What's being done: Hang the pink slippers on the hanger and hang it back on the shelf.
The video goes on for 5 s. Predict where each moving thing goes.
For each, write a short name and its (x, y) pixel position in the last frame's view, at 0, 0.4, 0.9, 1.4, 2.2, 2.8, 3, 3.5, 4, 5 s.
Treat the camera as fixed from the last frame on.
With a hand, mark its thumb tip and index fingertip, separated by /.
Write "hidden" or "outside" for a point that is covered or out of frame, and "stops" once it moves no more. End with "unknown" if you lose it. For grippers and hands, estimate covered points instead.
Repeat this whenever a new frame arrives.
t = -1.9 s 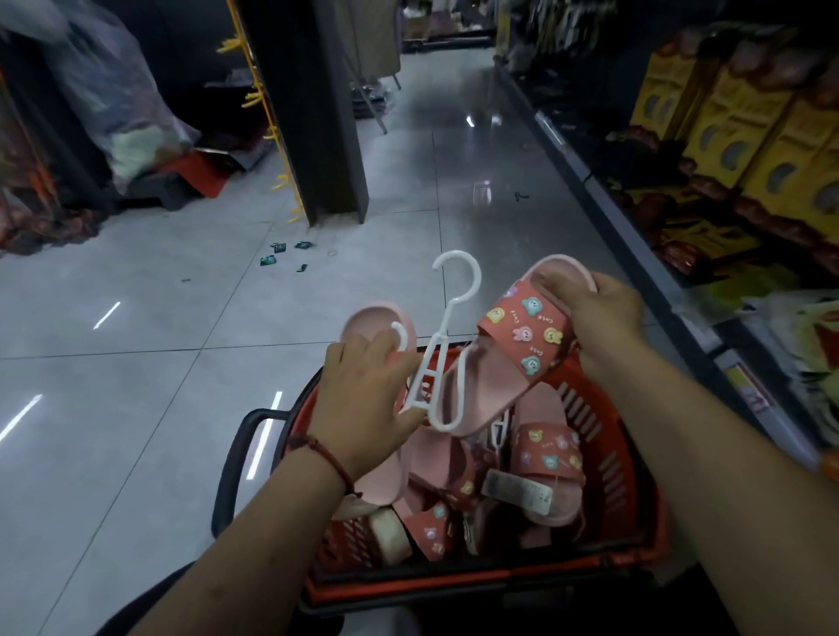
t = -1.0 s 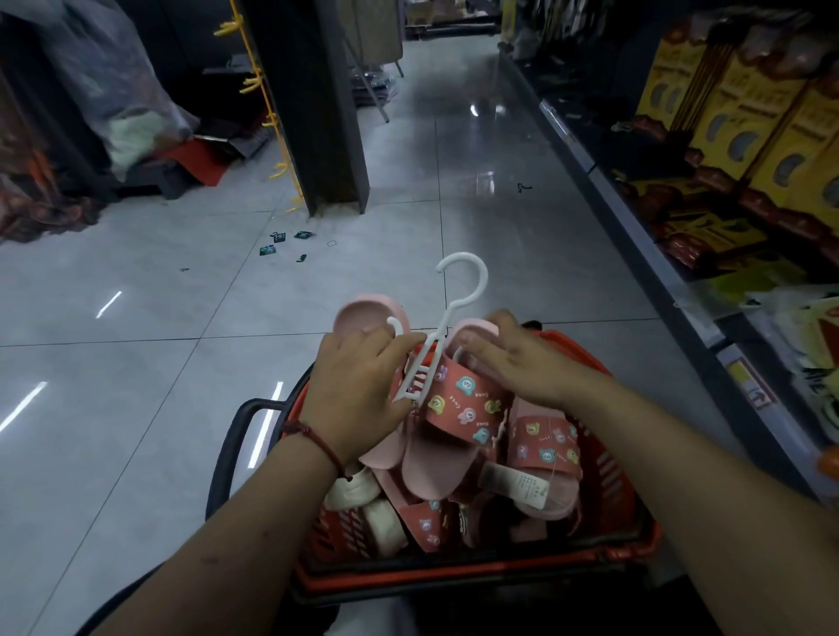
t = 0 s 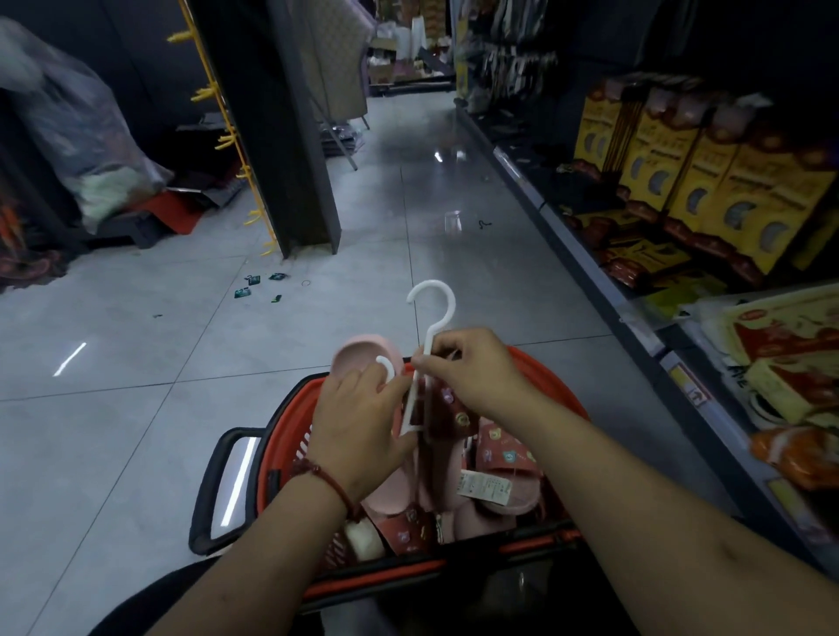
white plastic hanger: (422, 365) (510, 329) outside outside hidden hidden hidden hidden hidden hidden
pink cartoon-print slipper: (378, 413) (472, 442) (792, 335) outside hidden hidden hidden hidden hidden hidden
pink cartoon-print slipper: (446, 426) (559, 440) outside outside hidden hidden hidden hidden hidden hidden
left hand: (422, 428)/(410, 392) (508, 378)/(498, 375) (838, 243)/(834, 243) outside unknown
right hand: (414, 358)/(422, 370) (493, 332)/(527, 359) outside outside unknown

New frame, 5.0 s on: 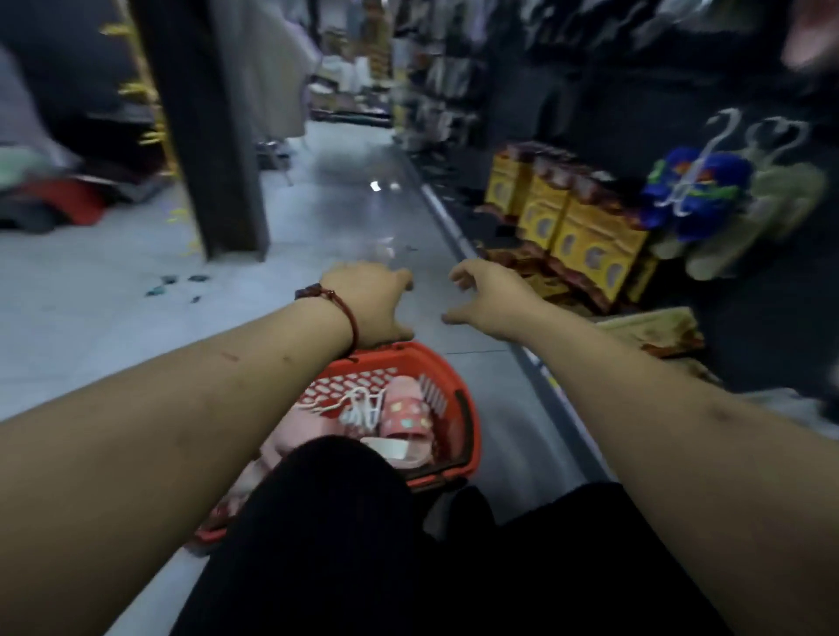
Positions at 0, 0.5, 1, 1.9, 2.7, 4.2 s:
pink cartoon-print slipper with tag: (405, 420) (405, 420) (395, 414) (358, 388) (349, 398) (303, 423)
pink cartoon-print slipper: (304, 430) (304, 430) (313, 418) (292, 392) (297, 403) (264, 431)
left hand: (418, 331)/(411, 282) (296, 405)/(283, 370) (335, 451)/(329, 430) (305, 361)/(314, 375) (309, 407)/(309, 400) (280, 384)/(280, 401)
right hand: (437, 315)/(453, 276) (327, 397)/(337, 362) (381, 405)/(395, 405) (359, 368)/(362, 378) (349, 390)/(351, 394) (284, 418)/(284, 417)

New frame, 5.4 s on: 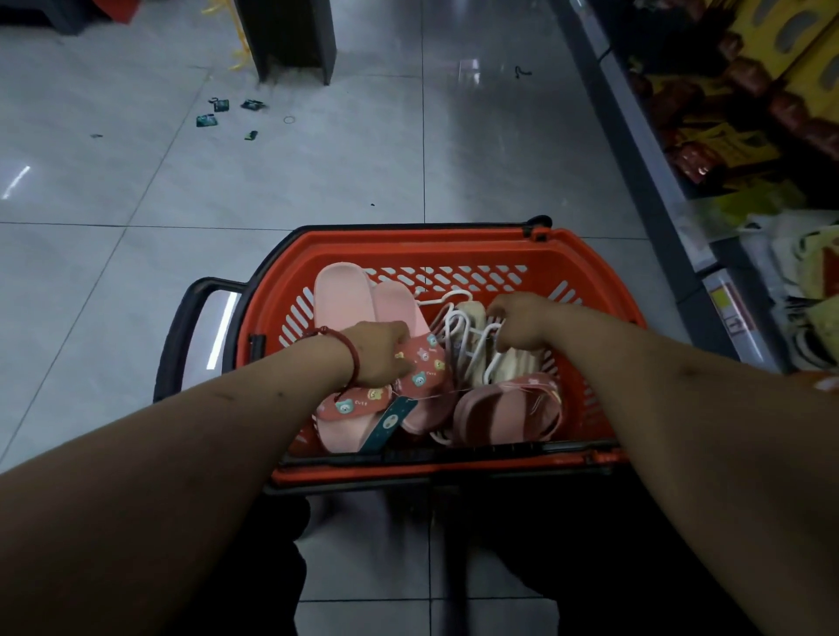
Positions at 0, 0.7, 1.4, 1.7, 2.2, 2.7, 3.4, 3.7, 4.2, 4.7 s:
white plastic hanger: (480, 344) (470, 276) (516, 195) (492, 196) (472, 246) (506, 159) (528, 161) (520, 159) (501, 175) (622, 136)
pink cartoon-print slipper with tag: (414, 357) (409, 321) (333, 294) (347, 275) (355, 193) (339, 143) (392, 220) (411, 262) (439, 274) (523, 246)
pink cartoon-print slipper: (347, 361) (337, 350) (320, 211) (297, 214) (280, 114) (232, 101) (300, 194) (333, 230) (357, 218) (333, 329)
pink cartoon-print slipper: (401, 458) (401, 458) (401, 458) (401, 458) (387, 365) (391, 322) (420, 313) stops
left hand: (412, 363)/(404, 347) (382, 303)/(381, 320) (320, 219)/(328, 232) (321, 211)/(325, 222) (307, 139)/(319, 146) (281, 100)/(302, 118) (348, 193)/(366, 201) (376, 221)/(397, 231) (401, 212)/(368, 189) (372, 286)/(379, 297)
right hand: (497, 349)/(486, 314) (499, 264)/(498, 278) (564, 187)/(546, 200) (536, 191)/(523, 202) (462, 262)/(453, 252) (496, 167)/(482, 174) (522, 171)/(516, 179) (528, 182)/(530, 191) (493, 194)/(505, 204) (607, 174)/(615, 174)

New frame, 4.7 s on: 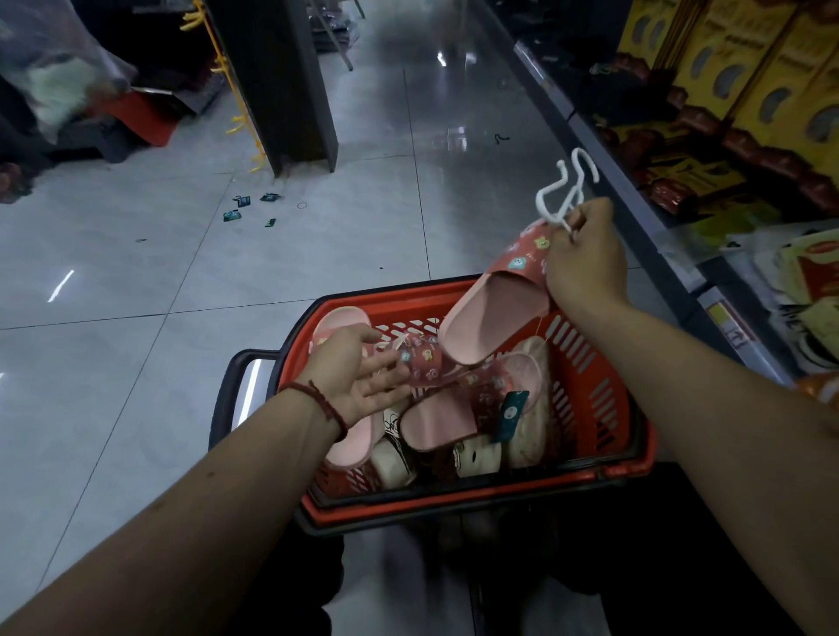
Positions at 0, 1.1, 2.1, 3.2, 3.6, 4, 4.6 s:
white plastic hanger: (569, 199) (634, 235) (556, 270) (456, 239) (426, 257) (430, 280) (437, 270)
pink cartoon-print slipper with tag: (509, 291) (540, 291) (502, 370) (492, 277) (454, 299) (449, 319) (454, 308)
pink cartoon-print slipper: (469, 404) (500, 414) (532, 423) (417, 245) (379, 251) (388, 258) (381, 254)
left hand: (387, 339)/(394, 348) (485, 389)/(516, 369) (551, 391)/(536, 393) (458, 253)/(474, 237) (399, 255)/(436, 256) (396, 248)/(442, 251) (388, 242)/(435, 247)
right hand: (566, 227)/(572, 226) (621, 251)/(635, 237) (566, 292)/(557, 289) (487, 241)/(473, 272) (482, 248)/(489, 251) (453, 274)/(454, 286) (462, 256)/(459, 279)

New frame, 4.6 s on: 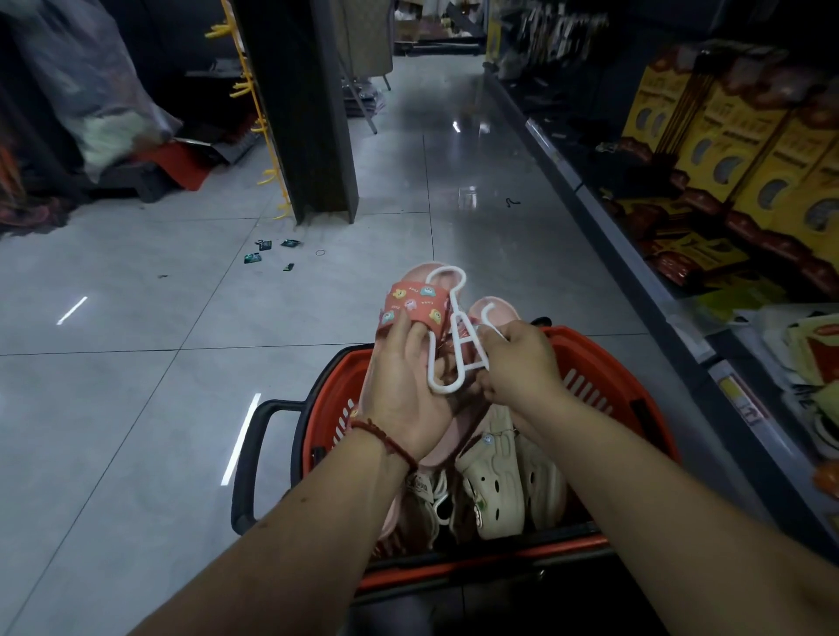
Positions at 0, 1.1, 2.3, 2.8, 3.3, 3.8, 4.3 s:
white plastic hanger: (459, 334) (446, 322) (427, 332) (436, 346) (426, 344) (430, 341) (432, 339)
pink cartoon-print slipper with tag: (475, 374) (457, 377) (503, 388) (511, 350) (473, 368) (451, 388) (448, 386)
pink cartoon-print slipper: (412, 321) (392, 324) (390, 335) (400, 338) (380, 336) (392, 334) (394, 324)
left hand: (416, 307)/(458, 313) (399, 311)/(432, 313) (399, 359)/(403, 342) (394, 362)/(403, 343) (395, 358)/(398, 339) (399, 360)/(399, 346) (397, 350)/(395, 331)
right hand: (484, 323)/(480, 345) (468, 339)/(486, 320) (503, 390)/(512, 395) (545, 333)/(544, 341) (516, 340)/(515, 345) (473, 353)/(479, 365) (464, 349)/(484, 374)

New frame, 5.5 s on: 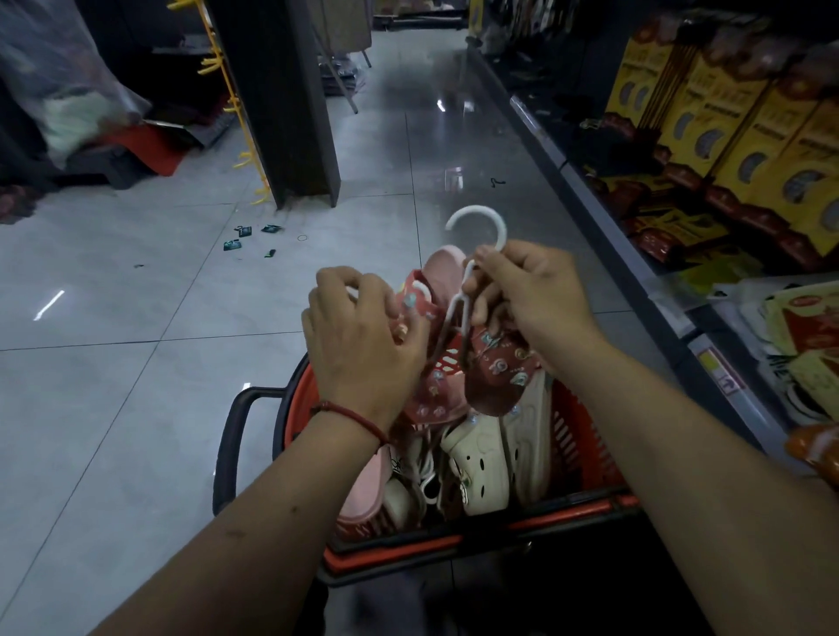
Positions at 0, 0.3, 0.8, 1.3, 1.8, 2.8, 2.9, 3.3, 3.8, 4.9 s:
white plastic hanger: (461, 295) (454, 318) (449, 351) (443, 359) (433, 362) outside outside hidden hidden hidden
pink cartoon-print slipper with tag: (498, 361) (487, 370) (485, 381) (480, 383) (470, 384) outside outside hidden hidden hidden
pink cartoon-print slipper: (422, 308) (419, 357) (411, 391) (409, 394) (405, 396) (751, 344) outside outside hidden hidden
left hand: (410, 308)/(389, 310) (443, 338)/(437, 321) (427, 367)/(420, 369) (424, 370)/(418, 371) (418, 372)/(409, 370) outside/(823, 195) outside unknown
right hand: (485, 251)/(475, 281) (466, 274)/(462, 301) (460, 315)/(462, 331) (465, 357)/(470, 348) (453, 365)/(458, 367) outside outside unknown

